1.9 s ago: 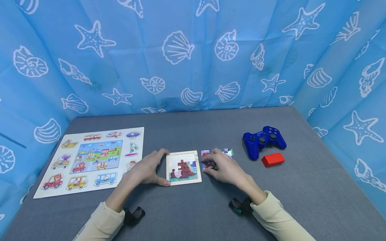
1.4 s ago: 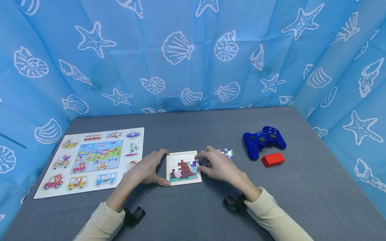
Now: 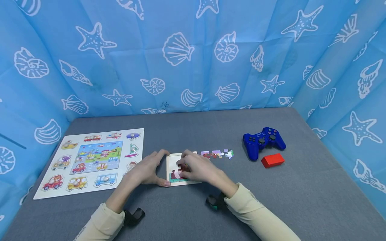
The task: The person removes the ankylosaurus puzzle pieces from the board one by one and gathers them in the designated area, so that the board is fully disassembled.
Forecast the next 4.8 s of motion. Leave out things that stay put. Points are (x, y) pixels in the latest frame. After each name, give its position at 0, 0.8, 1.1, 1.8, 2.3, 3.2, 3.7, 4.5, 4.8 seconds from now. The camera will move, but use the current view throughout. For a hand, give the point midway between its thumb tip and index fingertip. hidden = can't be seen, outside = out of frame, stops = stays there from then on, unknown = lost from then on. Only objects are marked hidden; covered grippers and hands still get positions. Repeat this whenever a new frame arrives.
right hand: (182, 170) (182, 172) (182, 171) (182, 170) (182, 170) (181, 168) (184, 169) (185, 165) (188, 163)

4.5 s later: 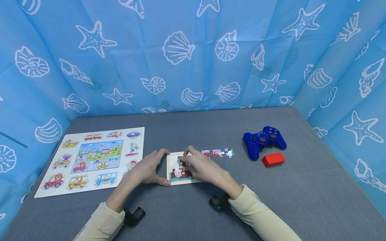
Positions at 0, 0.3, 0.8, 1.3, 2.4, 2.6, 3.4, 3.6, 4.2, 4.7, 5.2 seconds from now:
dark red centre jigsaw piece: (185, 163) (189, 161) (204, 159) (215, 163) (218, 163) (218, 164) (219, 164) (219, 165) (219, 164) hidden hidden
right hand: (185, 164) (188, 162) (204, 158) (217, 163) (217, 165) (217, 164) (219, 166) (220, 167) (218, 166) (203, 166) (190, 170)

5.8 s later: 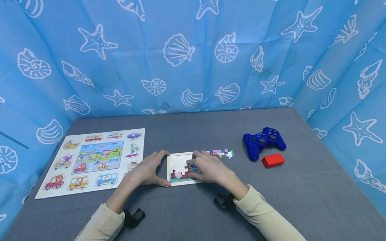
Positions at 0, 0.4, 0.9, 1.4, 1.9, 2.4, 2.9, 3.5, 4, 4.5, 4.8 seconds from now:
blue and brown edge jigsaw piece: (192, 167) (192, 166) (192, 166) (192, 167) (192, 166) (195, 165) (205, 165) (223, 163) (234, 163) (231, 164) (231, 164)
right hand: (191, 170) (191, 171) (191, 170) (192, 169) (193, 169) (195, 168) (205, 167) (224, 165) (235, 166) (232, 165) (232, 165)

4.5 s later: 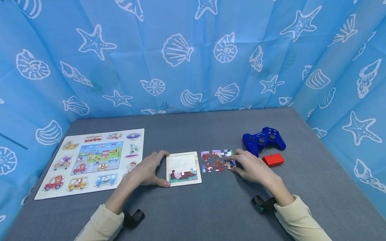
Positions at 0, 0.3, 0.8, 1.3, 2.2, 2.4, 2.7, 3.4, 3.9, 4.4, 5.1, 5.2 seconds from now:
right hand: (232, 165) (231, 165) (228, 161) (206, 161) (174, 179) (174, 180) (175, 181) stops

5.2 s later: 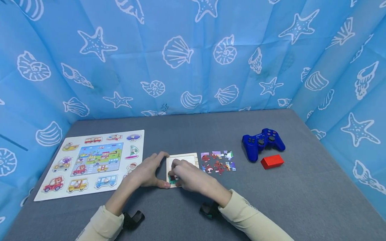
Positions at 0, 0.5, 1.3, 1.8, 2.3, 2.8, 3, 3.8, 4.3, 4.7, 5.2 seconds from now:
green corner jigsaw piece with dinosaur tail: (173, 178) (173, 179) (173, 179) (177, 175) (197, 172) (214, 176) (210, 181) (208, 183) hidden hidden hidden
right hand: (177, 183) (177, 182) (176, 181) (180, 175) (203, 170) (216, 177) (213, 181) (210, 183) (198, 180) (183, 183) (181, 185)

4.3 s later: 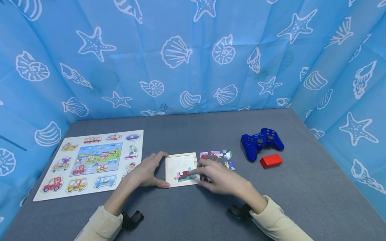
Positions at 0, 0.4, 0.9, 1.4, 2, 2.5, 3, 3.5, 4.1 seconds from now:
red and green edge jigsaw piece with dinosaur belly: (182, 176) (181, 178) (181, 180) (181, 179) (181, 178) (182, 178) (182, 179) (184, 179) (194, 179)
right hand: (196, 180) (182, 183) (180, 185) (182, 184) (182, 182) (182, 182) (182, 181) (184, 182) (195, 182)

